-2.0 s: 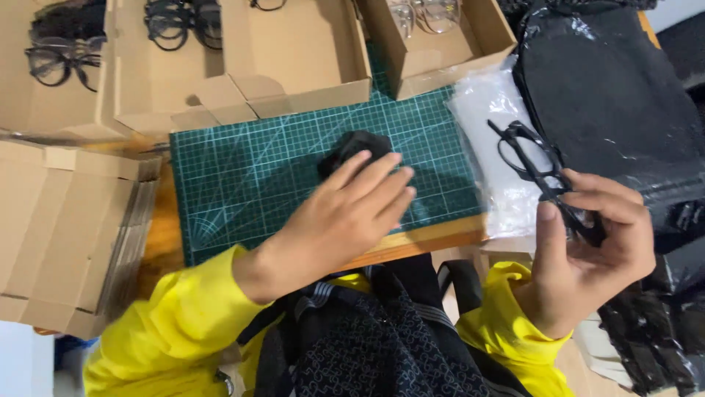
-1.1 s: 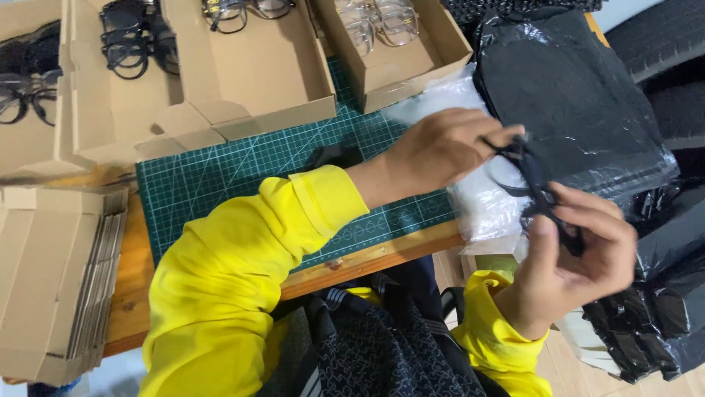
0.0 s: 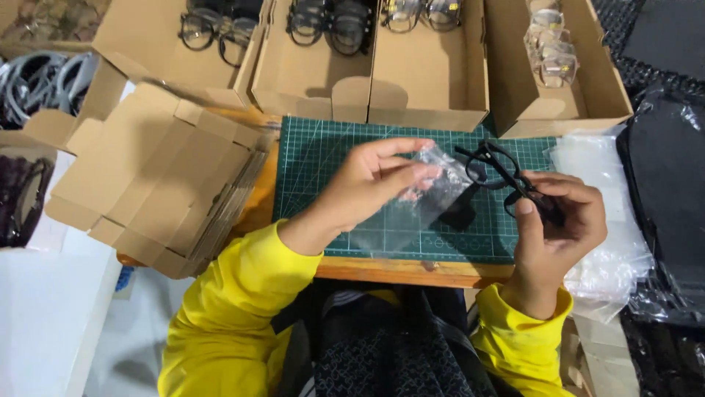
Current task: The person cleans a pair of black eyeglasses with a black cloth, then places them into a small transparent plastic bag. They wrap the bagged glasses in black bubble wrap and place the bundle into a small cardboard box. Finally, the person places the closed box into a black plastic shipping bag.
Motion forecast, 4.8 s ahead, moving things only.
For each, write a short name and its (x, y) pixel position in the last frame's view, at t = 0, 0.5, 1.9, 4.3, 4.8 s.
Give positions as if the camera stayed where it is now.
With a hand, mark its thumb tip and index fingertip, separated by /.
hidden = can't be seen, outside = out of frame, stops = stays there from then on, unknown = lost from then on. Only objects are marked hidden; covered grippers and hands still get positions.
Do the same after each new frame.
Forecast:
black eyeglasses: (509, 182) (498, 193) (460, 196) (684, 255) (684, 262)
small transparent plastic bag: (408, 204) (386, 201) (387, 218) (681, 254) (680, 262)
left hand: (425, 175)/(433, 142) (416, 187)/(422, 150) (423, 220)/(431, 187) (690, 39)/(685, 3) unknown
right hand: (526, 197)/(542, 191) (514, 206)/(530, 195) (505, 190)/(524, 189) outside outside

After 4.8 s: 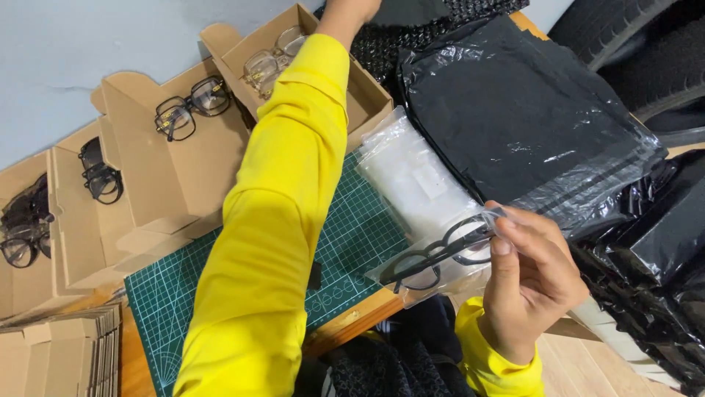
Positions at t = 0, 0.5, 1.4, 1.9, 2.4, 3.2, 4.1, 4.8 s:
black eyeglasses: (441, 256) (381, 269) (259, 305) (269, 291) (237, 364) (244, 359) hidden hidden
small transparent plastic bag: (436, 258) (378, 270) (256, 306) (267, 291) (236, 363) (244, 359) hidden hidden
black bubble wrap sheet: hidden hidden (211, 291) (227, 291) (166, 294) (206, 291) (205, 301) (222, 296)
right hand: (501, 233)/(501, 222) (444, 251)/(456, 234) (288, 279)/(301, 286) (298, 270)/(314, 274) (263, 325)/(271, 329) (271, 327)/(272, 314) (284, 356)/(270, 337) (291, 313)/(287, 300)

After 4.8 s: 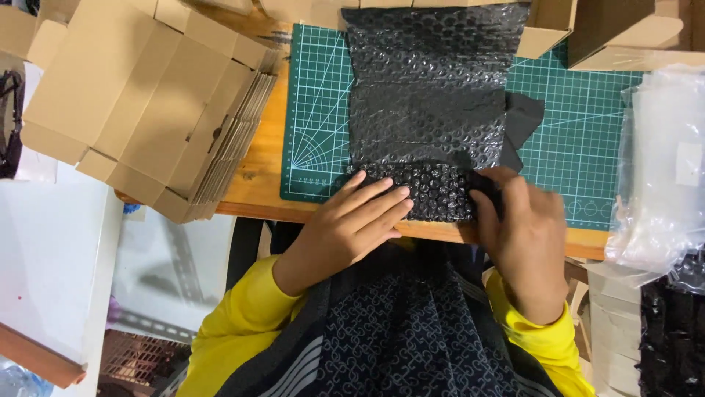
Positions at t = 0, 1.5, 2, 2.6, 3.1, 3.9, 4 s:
black bubble wrap sheet: (427, 127) (427, 119) (415, 134) (400, 143) (392, 153) (383, 173) (370, 179)
left hand: (400, 229)/(412, 203) (374, 182)/(377, 152) (375, 214)/(378, 181) (369, 176)/(348, 138) (363, 214)/(364, 170) (380, 200)/(380, 156) (378, 201)/(380, 161)
right hand: (474, 192)/(493, 179) (467, 183)/(469, 175) (459, 209)/(461, 184) (443, 198)/(444, 180) (442, 210)/(449, 185) (392, 205)/(421, 177) (385, 204)/(403, 166)

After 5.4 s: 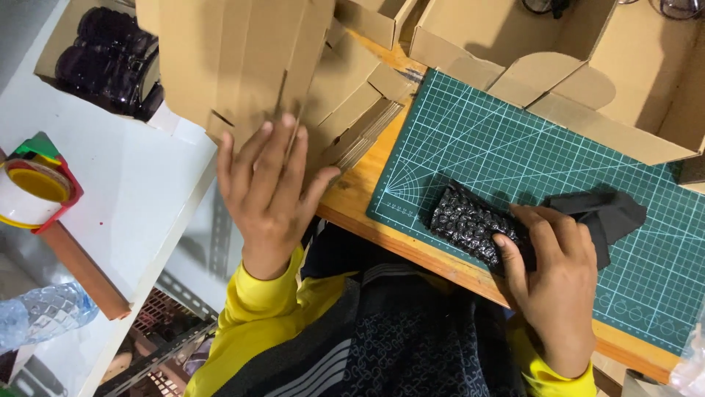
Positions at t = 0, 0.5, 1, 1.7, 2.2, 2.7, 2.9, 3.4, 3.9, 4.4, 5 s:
black bubble wrap sheet: (485, 229) (619, 227) outside outside outside (678, 231) (663, 235) (663, 244) stops
small cardboard box: (242, 61) (496, 192) (505, 195) (501, 207) (500, 216) (499, 212) (501, 213) (507, 209) (503, 201) (504, 195) (505, 195)
black cleaning cloth: (600, 218) (680, 237) outside stops
left hand: (340, 162)/(306, 137) (458, 277)/(463, 268) (414, 274)/(434, 205) (420, 236)/(419, 227) (436, 242)/(449, 216) (421, 252)/(460, 222) (422, 317)/(467, 220) (446, 253)/(436, 218) (444, 246)/(455, 219) (445, 247)/(478, 226) (452, 245)/(448, 228)
right hand: (499, 236)/(517, 206) (617, 233)/(650, 218) (589, 281)/(617, 237) (566, 296)/(563, 274) (547, 304)/(581, 242) (576, 282)/(648, 238) (608, 274)/(695, 243) (559, 304)/(573, 285) (575, 291)/(588, 280) (582, 269)/(578, 261) (543, 279)/(550, 257)

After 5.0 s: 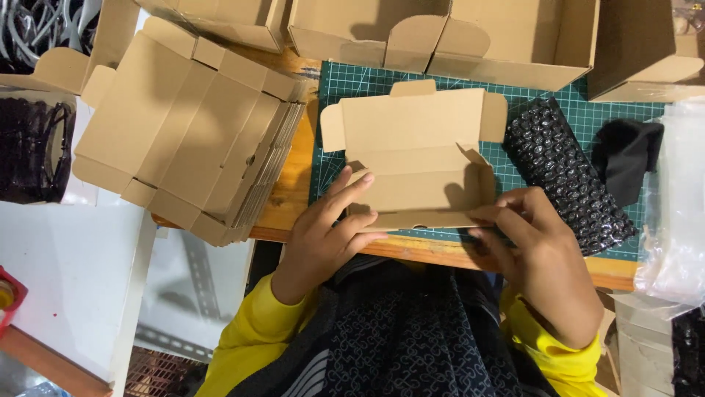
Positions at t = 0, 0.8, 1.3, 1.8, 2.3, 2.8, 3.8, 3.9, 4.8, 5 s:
black bubble wrap sheet: (567, 174) (550, 180) (425, 198) (406, 204) (417, 206) stops
small cardboard box: (416, 168) (423, 175) (425, 168) (420, 170) (421, 172) (420, 176) (425, 187) (426, 192) (428, 202) (428, 203)
left hand: (386, 230)/(371, 217) (385, 236)/(369, 229) (386, 236)/(371, 223) (385, 228)/(387, 204) (385, 234)/(385, 209) (385, 229)/(380, 216) (381, 209)/(322, 136) (381, 209)/(326, 135) (381, 200)/(363, 167) (384, 200)/(362, 170)
right hand: (477, 235)/(477, 212) (553, 193)/(599, 153) (457, 214)/(453, 202) (442, 200)/(431, 184) (479, 211)/(477, 194) (476, 214)/(487, 178) (476, 215)/(513, 147) (475, 215)/(512, 156) (476, 212)/(554, 145) (478, 214)/(541, 146)

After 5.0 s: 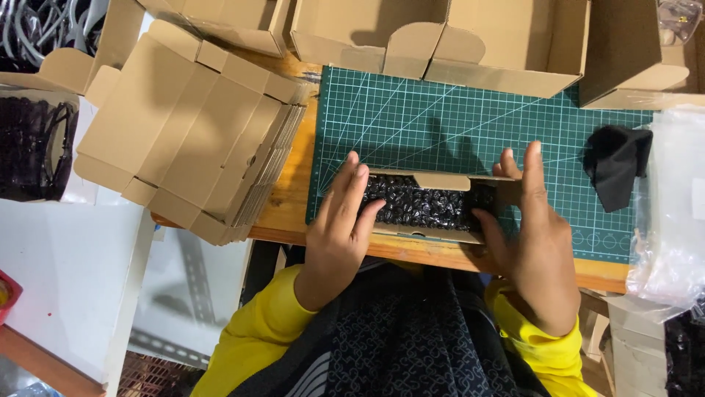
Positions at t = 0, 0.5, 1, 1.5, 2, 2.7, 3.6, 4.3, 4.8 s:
small cardboard box: (427, 204) (416, 200) (406, 203) (428, 209) (519, 287) (703, 344) outside outside (630, 305)
black plastic shipping bag: hidden hidden hidden hidden outside outside outside outside (432, 52)
left hand: (384, 201)/(364, 170) (392, 220)/(360, 204) (398, 242)/(372, 217) (406, 225)/(422, 213) (498, 314)/(519, 306) outside outside outside (672, 249)/(577, 269)
right hand: (476, 215)/(537, 148) (448, 238)/(449, 195) (428, 240)/(422, 205) (438, 247)/(435, 216) (538, 316)/(537, 272) (669, 378)/(691, 331) outside (674, 388)/outside (610, 347)/(625, 316)

